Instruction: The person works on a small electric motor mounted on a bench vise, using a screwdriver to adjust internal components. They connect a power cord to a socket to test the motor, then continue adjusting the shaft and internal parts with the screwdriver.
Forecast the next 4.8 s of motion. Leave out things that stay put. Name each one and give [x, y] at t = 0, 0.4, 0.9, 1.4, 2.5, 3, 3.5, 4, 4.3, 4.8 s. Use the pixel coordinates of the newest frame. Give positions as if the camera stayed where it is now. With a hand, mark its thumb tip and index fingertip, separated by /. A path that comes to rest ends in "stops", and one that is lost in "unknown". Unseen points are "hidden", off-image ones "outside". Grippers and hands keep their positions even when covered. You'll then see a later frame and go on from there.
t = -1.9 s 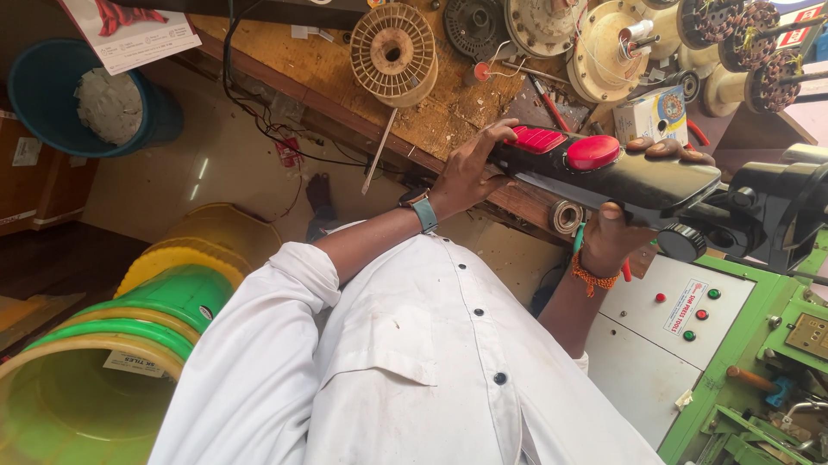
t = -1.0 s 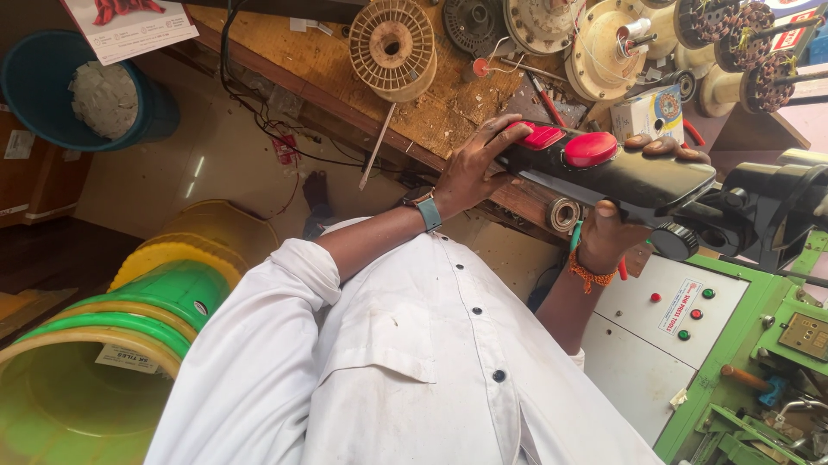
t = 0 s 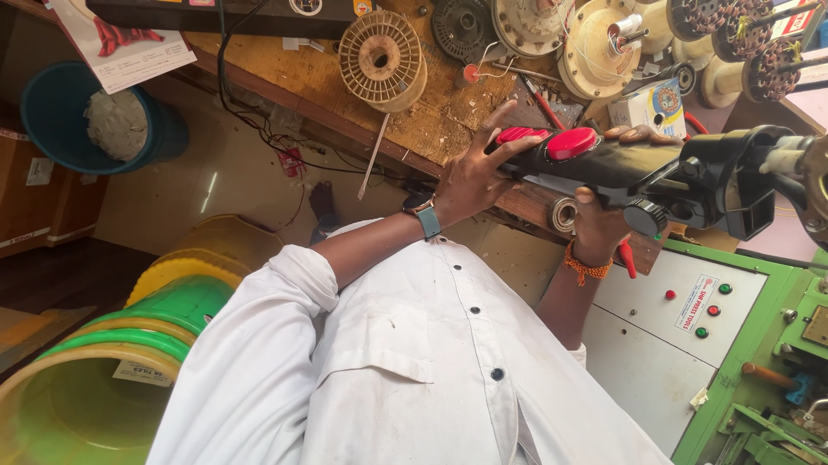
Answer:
fan motor on black stand with red controls: [647, 171] [650, 172] [658, 172] [628, 160] [630, 164] [633, 170] [650, 218] [637, 255] [621, 261] [596, 241]
black power cord with plug: [310, 164] [310, 164] [310, 164] [310, 164] [310, 164] [307, 165] [304, 165] [408, 205] [422, 217] [404, 197]
left hand: [517, 186]/[535, 136] [527, 188]/[540, 134] [517, 188]/[512, 109] [503, 178]/[497, 109] [501, 177]/[496, 116] [499, 181]/[510, 124] outside outside outside outside
right hand: [581, 188]/[642, 152] [577, 198]/[661, 153] [587, 196]/[662, 154] [549, 168]/[597, 136] [553, 177]/[609, 134] [563, 190]/[614, 143] [613, 246]/[675, 185] [623, 290]/[656, 231] [608, 289]/[644, 237] [586, 272]/[616, 221]

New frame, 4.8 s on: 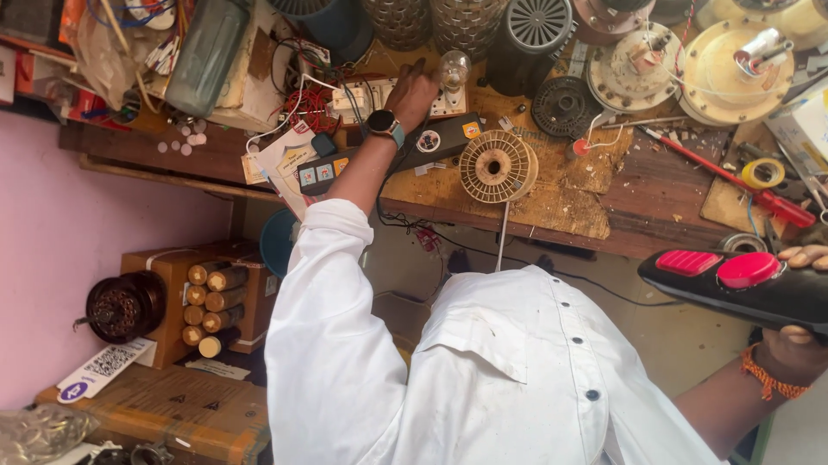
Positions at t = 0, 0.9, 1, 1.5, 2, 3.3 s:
fan motor on black stand with red controls: [792, 297] outside outside outside [749, 266] [642, 267]
black power cord with plug: [543, 269] [489, 243] [485, 246] [547, 267] stops
left hand: [428, 85]/[435, 64] [419, 223]/[427, 209] [429, 243]/[428, 233] [494, 300]/[490, 275] [543, 326]/[536, 316] [473, 306]/[470, 303]
right hand: [787, 336]/[817, 268] [824, 402]/outside outside outside [746, 334]/[734, 279] [654, 296]/[654, 254]

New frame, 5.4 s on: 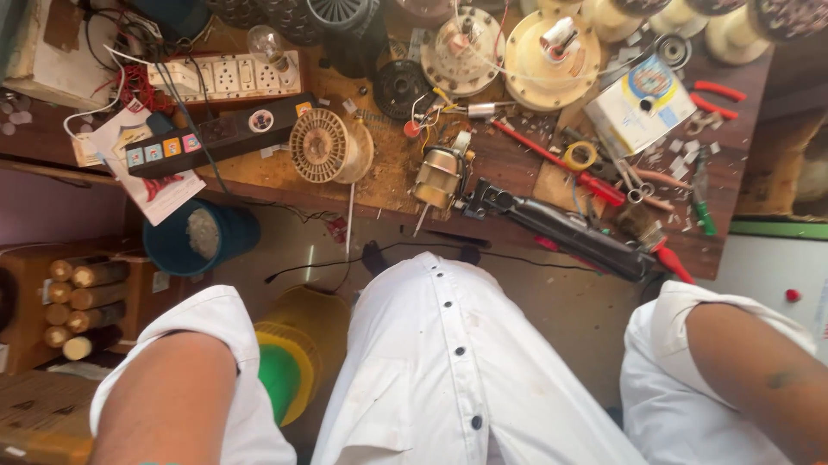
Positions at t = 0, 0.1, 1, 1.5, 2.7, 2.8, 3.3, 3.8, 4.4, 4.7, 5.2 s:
fan motor on black stand with red controls: [524, 214] [524, 214] [524, 214] [524, 214] [524, 214] [524, 214] [524, 214] [493, 195] stops
left hand: [281, 421]/[276, 416] [298, 396]/[293, 392] [322, 337]/[318, 325] [346, 246]/[301, 217] [366, 195]/[366, 187] [362, 223]/[363, 216] [421, 237]/[422, 235] [423, 224]/[424, 232] [417, 207]/[432, 222] [420, 214]/[426, 225] [419, 218]/[430, 227]

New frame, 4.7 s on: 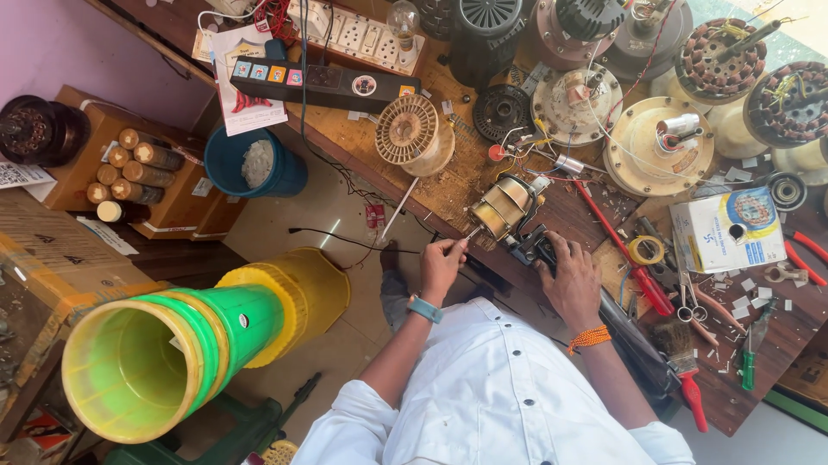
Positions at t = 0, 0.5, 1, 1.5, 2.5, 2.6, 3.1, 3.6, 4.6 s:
fan motor on black stand with red controls: [549, 252] [549, 251] [577, 264] [588, 260] [577, 268] [577, 267] [580, 264] [583, 264] [592, 269]
left hand: [464, 238]/[464, 251] [460, 241]/[466, 254] [457, 260]/[455, 254] [480, 240]/[522, 227] [469, 235]/[512, 231] [469, 238]/[512, 232] [475, 230]/[519, 226] [475, 229]/[519, 224] [493, 231]/[534, 226]
right hand: [537, 264]/[551, 232] [538, 264]/[552, 232] [555, 276]/[560, 224] [532, 286]/[544, 274] [460, 262]/[449, 265] [458, 263]/[445, 266] [462, 253]/[461, 256] [473, 252]/[458, 251] [489, 262]/[463, 261]

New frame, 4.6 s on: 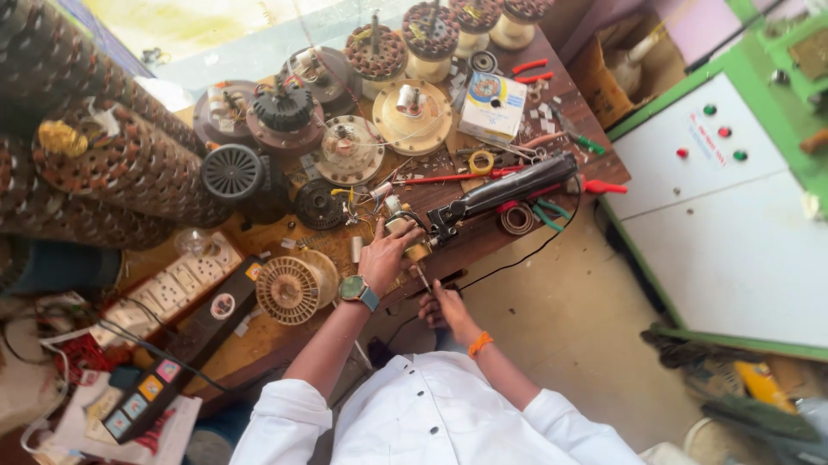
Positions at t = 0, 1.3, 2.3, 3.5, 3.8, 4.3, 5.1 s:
fan motor on black stand with red controls: [474, 204] [466, 191] [463, 191] [460, 189] [455, 195] [473, 184] [453, 200]
steel shaft rod: hidden hidden [471, 169] [376, 210] [406, 214] [413, 175] [449, 209]
left hand: [407, 261]/[419, 228] [419, 270]/[431, 268] [418, 270]/[435, 270] [429, 260]/[429, 269] [429, 258]/[434, 265] [425, 261]/[439, 265] [417, 266]/[423, 274]
right hand: [430, 277]/[419, 298] [449, 108]/[447, 99] [466, 167]/[453, 158] [417, 178]/[407, 179] [426, 196]/[432, 190] [438, 130]/[463, 152] [464, 188]/[483, 205]

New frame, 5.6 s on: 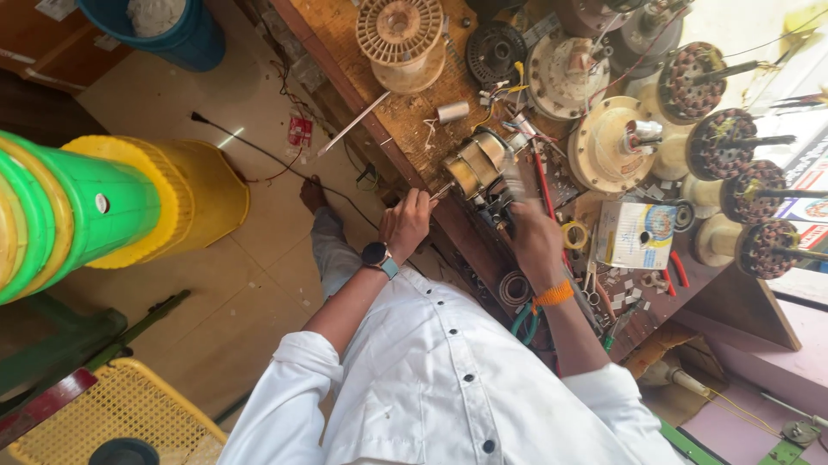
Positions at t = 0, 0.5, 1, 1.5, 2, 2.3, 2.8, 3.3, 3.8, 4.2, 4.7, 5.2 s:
fan motor on black stand with red controls: [502, 209] [504, 217] [506, 221] [502, 222] [512, 232] [514, 232] [510, 241] [504, 237] [498, 232] stops
steel shaft rod: [514, 183] [535, 178] [519, 190] stops
left hand: [437, 199]/[423, 206] [425, 201]/[415, 198] [416, 183]/[417, 202] [381, 181]/[373, 187] [385, 127]/[380, 132] [398, 123]/[393, 129] [434, 128]/[424, 140] [422, 160]/[461, 188] [424, 160]/[445, 198] [413, 166]/[443, 197] stops
right hand: [515, 202]/[523, 211] [541, 205]/[540, 208] [562, 167]/[568, 164] [436, 212]/[430, 212] [416, 181]/[433, 192] [427, 187]/[424, 189] [409, 198]/[406, 205] [411, 203]/[404, 206] [411, 202]/[405, 205] [416, 203]/[399, 191] [406, 202]/[403, 207] [416, 211]/[403, 204]

